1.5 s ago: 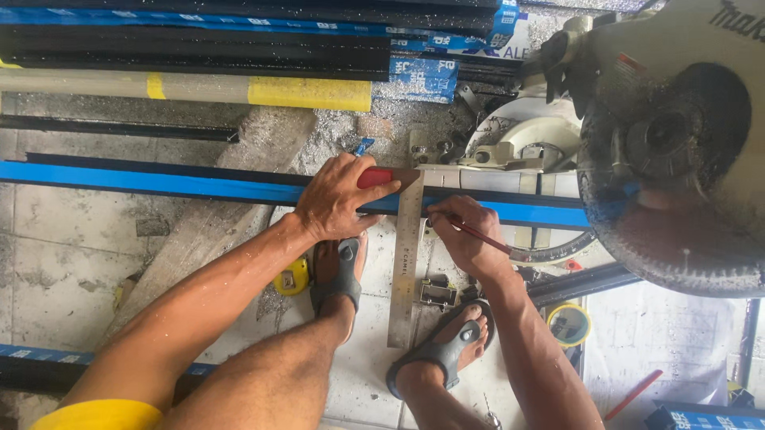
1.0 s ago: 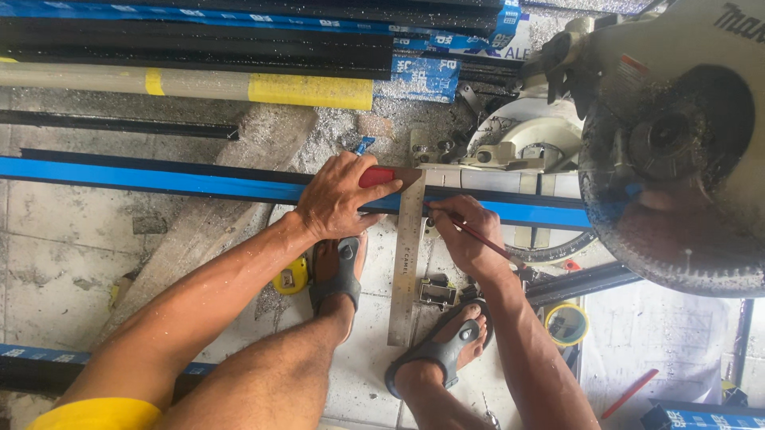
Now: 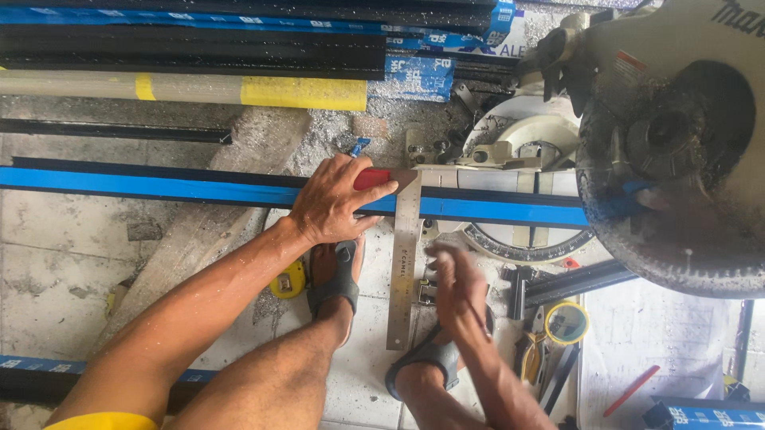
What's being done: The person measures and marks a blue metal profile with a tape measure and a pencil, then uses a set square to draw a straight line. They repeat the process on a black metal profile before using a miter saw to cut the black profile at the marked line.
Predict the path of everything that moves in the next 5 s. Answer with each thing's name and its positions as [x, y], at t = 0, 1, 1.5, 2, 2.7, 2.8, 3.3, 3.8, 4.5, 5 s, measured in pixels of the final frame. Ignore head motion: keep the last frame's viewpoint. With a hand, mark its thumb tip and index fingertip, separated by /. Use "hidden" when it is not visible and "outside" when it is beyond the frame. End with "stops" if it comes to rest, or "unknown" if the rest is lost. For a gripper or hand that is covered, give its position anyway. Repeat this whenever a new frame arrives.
long black metal profile with blue film strip: [371, 201] [373, 208] [376, 208] [376, 208] [376, 208] [376, 208] [376, 208] [376, 208] [376, 208] [383, 211]
steel set square with red handle: [405, 234] [553, 321] [549, 323] [565, 311] stops
dark red pencil: [530, 307] [605, 416] [569, 405] [509, 369] [524, 324] [531, 326] [567, 333] [719, 293] [645, 332] [529, 243]
yellow and blue tape measure: [287, 281] [287, 281] [291, 276] [294, 271] [382, 305] [329, 282] [358, 296] [314, 260] [322, 245] [317, 243]
left hand: [377, 213]/[398, 184] [358, 238]/[338, 188] [336, 262]/[328, 231] [299, 292]/[294, 251] [369, 332]/[404, 287] [328, 307]/[348, 274] [395, 272]/[370, 273] [344, 243]/[332, 212] [349, 212]/[357, 193] [349, 201]/[358, 191]
right hand: [437, 249]/[429, 244] [569, 358]/[564, 367] [569, 366]/[567, 367] [501, 347]/[496, 303] [498, 313]/[505, 288] [580, 303]/[586, 283] [558, 273]/[546, 273] [704, 259]/[702, 260] [586, 257]/[579, 252] [476, 224]/[463, 217]

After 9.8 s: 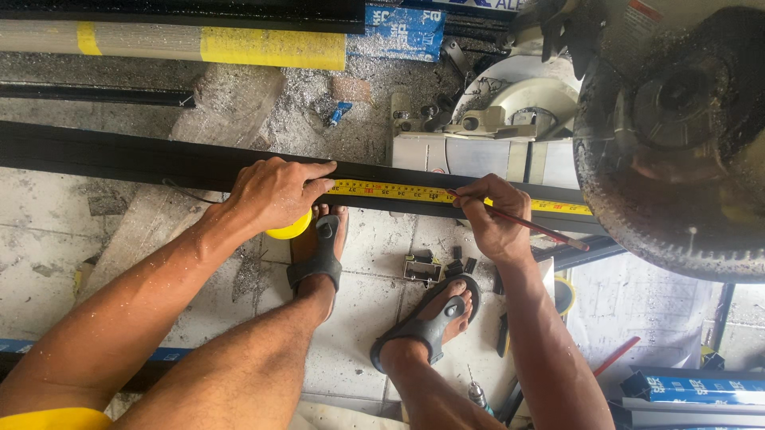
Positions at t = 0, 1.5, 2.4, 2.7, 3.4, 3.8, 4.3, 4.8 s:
dark red pencil: [519, 220] [517, 218] [514, 217] [508, 216] [504, 214] stops

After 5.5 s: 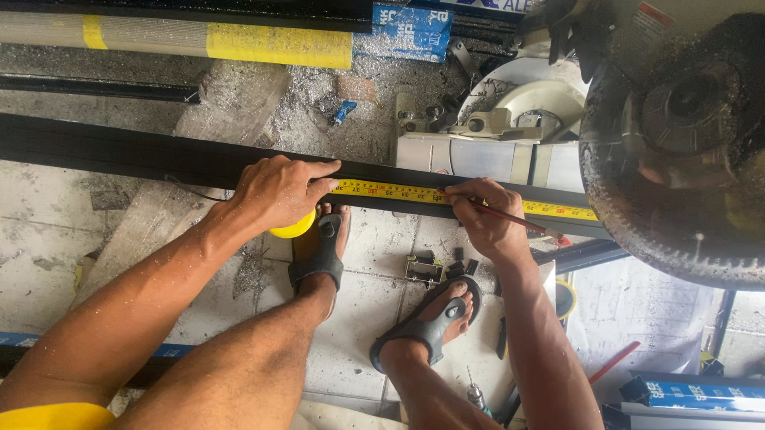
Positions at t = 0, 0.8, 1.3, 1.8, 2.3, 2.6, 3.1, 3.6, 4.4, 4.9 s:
dark red pencil: [506, 215] [506, 214] [505, 213] [506, 214] [512, 240] [509, 250] [493, 243] [487, 237] stops
yellow and blue tape measure: [292, 220] [293, 220] [292, 220] [294, 220] [293, 224] [294, 221] [306, 219] stops
left hand: [330, 175]/[337, 166] [329, 176]/[337, 166] [330, 176]/[338, 166] [330, 175]/[338, 166] [327, 184]/[338, 156] [331, 193]/[327, 191] [339, 180]/[318, 185] stops
right hand: [456, 199]/[447, 192] [457, 198]/[448, 191] [457, 199]/[448, 191] [458, 200]/[448, 192] [495, 197]/[490, 185] [489, 207]/[486, 203] [475, 198]/[473, 198] [476, 194]/[473, 194] [471, 196]/[472, 191] [438, 204]/[435, 196]

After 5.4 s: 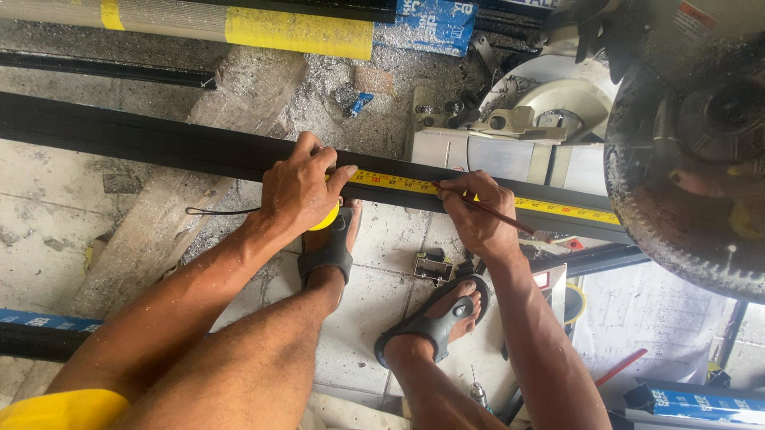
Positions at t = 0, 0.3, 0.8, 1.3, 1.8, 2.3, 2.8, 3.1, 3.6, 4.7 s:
dark red pencil: [490, 211] [490, 211] [489, 211] [493, 212] [511, 304] [453, 300] [453, 298] [468, 284] [483, 255] [497, 267]
yellow and blue tape measure: [319, 211] [319, 212] [319, 212] [319, 213] [313, 212] [325, 264] [350, 271] [357, 273] [407, 270] [407, 270]
small aluminium profile offcut: [434, 266] [434, 266] [434, 266] [434, 266] [434, 266] [432, 269] [431, 268] [440, 253] [451, 212] [439, 188]
left hand: [353, 169]/[330, 178] [353, 168]/[331, 176] [353, 168]/[331, 177] [353, 167]/[331, 176] [356, 188]/[331, 190] [375, 248]/[359, 241] [395, 259]/[381, 246] [403, 264]/[402, 243] [433, 234]/[455, 177] [428, 179]/[424, 177]
right hand: [447, 196]/[441, 188] [446, 195]/[440, 187] [445, 196]/[439, 187] [447, 195]/[440, 186] [483, 239]/[468, 227] [434, 288]/[447, 261] [442, 287]/[447, 258] [458, 263]/[454, 240] [473, 215]/[465, 196] [490, 232]/[496, 221]

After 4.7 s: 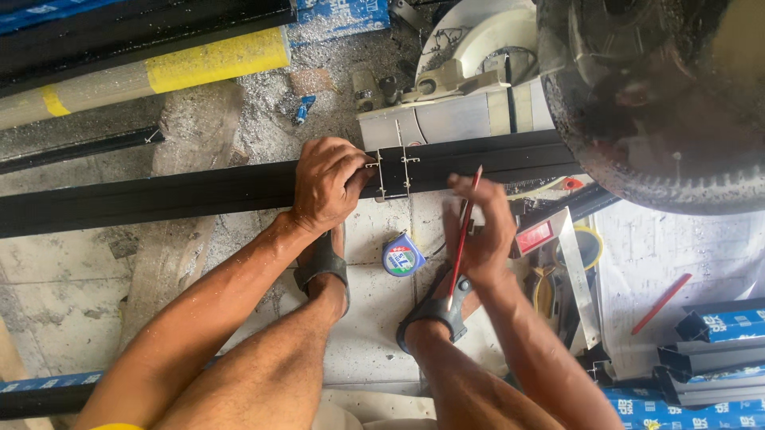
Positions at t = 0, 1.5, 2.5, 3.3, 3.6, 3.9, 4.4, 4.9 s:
dark red pencil: [464, 236] [432, 308] [486, 203] [481, 192] [483, 191] [482, 192] [487, 187] [473, 179]
right hand: [449, 202]/[449, 190] [424, 280]/[424, 268] [437, 177]/[434, 171] [432, 174]/[428, 166] [431, 174]/[428, 167] [432, 174]/[429, 167] [437, 165]/[427, 156] [409, 161]/[422, 146]

